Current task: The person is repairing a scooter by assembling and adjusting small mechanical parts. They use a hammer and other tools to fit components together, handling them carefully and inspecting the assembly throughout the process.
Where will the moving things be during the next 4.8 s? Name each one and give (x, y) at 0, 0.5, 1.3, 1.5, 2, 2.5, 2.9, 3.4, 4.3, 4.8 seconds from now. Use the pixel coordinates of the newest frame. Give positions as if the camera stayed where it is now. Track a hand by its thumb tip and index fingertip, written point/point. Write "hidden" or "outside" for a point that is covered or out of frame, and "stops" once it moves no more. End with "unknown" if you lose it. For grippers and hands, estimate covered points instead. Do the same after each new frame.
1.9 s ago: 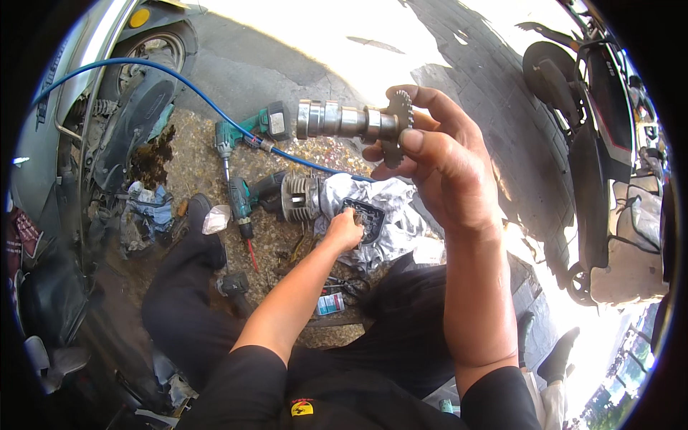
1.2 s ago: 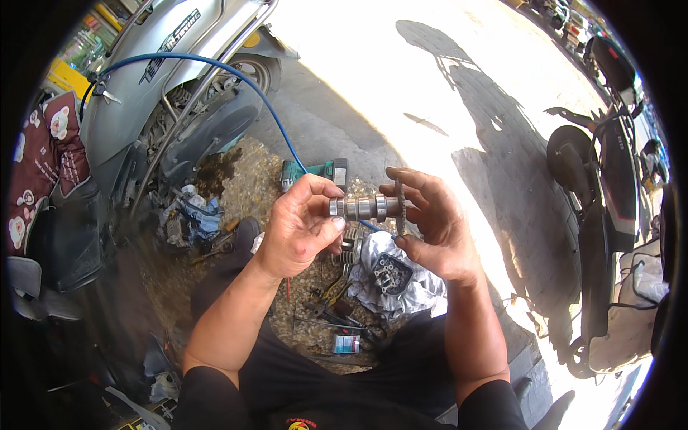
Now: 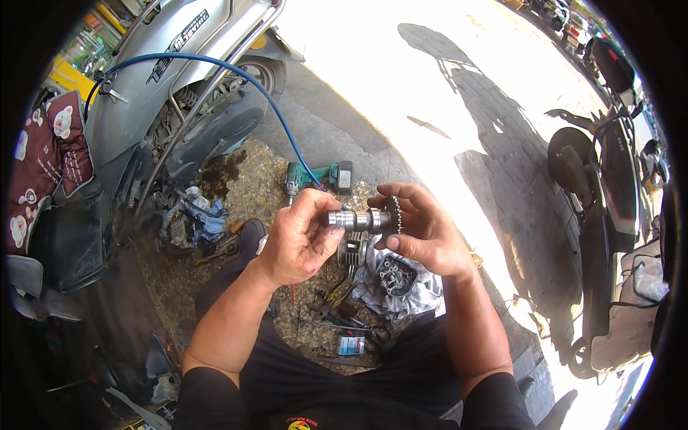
left hand: (337, 230)/(333, 209) (335, 221)/(332, 207) (332, 220)/(331, 205) (333, 219)/(332, 204) (332, 216)/(331, 203) (333, 211)/(332, 203) (333, 210)/(334, 204) (335, 226)/(335, 209) stops
right hand: (387, 246)/(381, 188) (383, 251)/(381, 188) (378, 242)/(373, 195) (377, 249)/(378, 189) (378, 252)/(378, 184) (377, 240)/(378, 189) (380, 220)/(376, 202) (384, 216)/(373, 207) (385, 230)/(378, 187) (384, 223)/(377, 185)

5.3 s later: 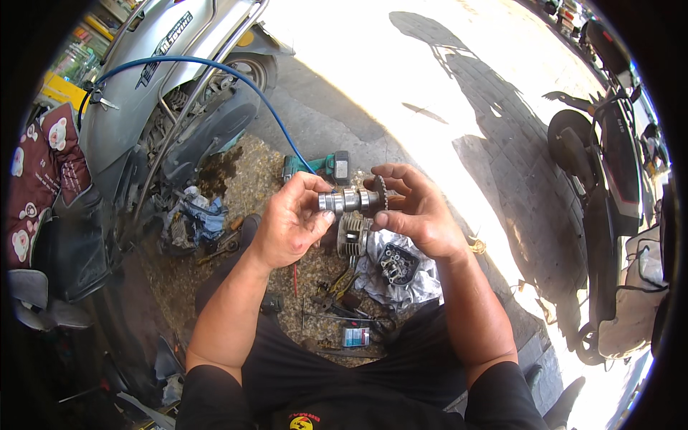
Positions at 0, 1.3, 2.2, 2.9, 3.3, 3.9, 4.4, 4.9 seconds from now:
left hand: (330, 217)/(327, 193) (334, 210)/(329, 201) (340, 219)/(331, 200) (331, 219)/(325, 207) (334, 223)/(327, 204) (336, 224)/(335, 206) stops
right hand: (378, 210)/(374, 172) (371, 219)/(373, 172) (373, 231)/(370, 172) (371, 233)/(368, 171) (372, 226)/(364, 174) (377, 214)/(366, 181) (379, 212)/(367, 177) (379, 220)/(369, 169)

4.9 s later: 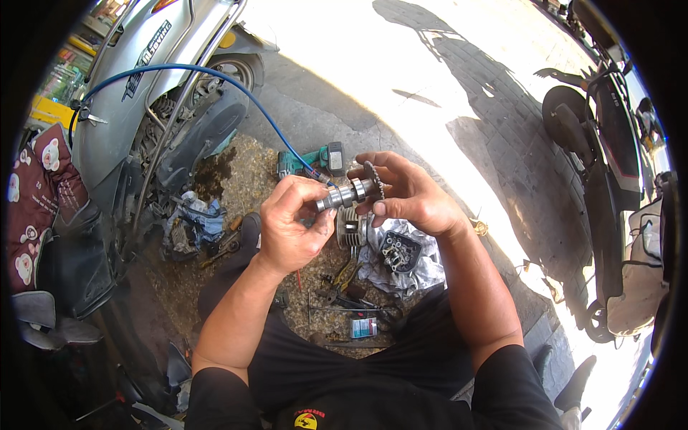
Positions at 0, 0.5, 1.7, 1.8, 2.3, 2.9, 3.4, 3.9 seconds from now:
left hand: (329, 212)/(325, 195) (328, 211)/(324, 194) (324, 210)/(321, 194) (325, 210)/(321, 193) (322, 206)/(316, 188) (315, 197)/(314, 196) (317, 201)/(313, 189) (325, 211)/(316, 193)
right hand: (373, 207)/(359, 157) (373, 208)/(361, 154) (371, 198)/(360, 160) (370, 202)/(360, 159) (369, 213)/(362, 158) (369, 220)/(359, 165) (370, 220)/(359, 158) (372, 200)/(358, 166)

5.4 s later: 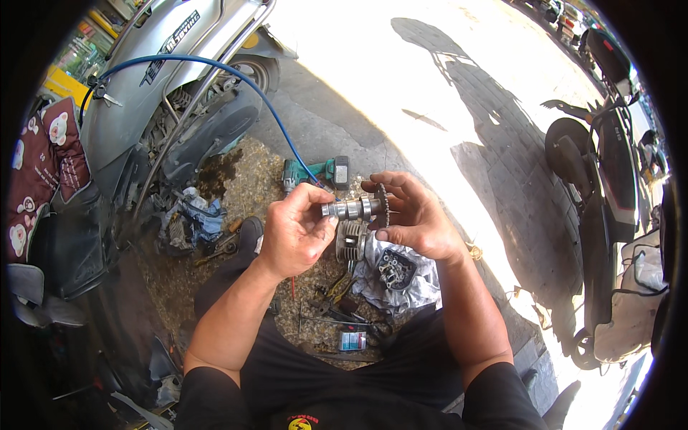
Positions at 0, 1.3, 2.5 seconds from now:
right hand: (377, 238)/(373, 177) (376, 224)/(372, 185) (375, 206)/(370, 187)

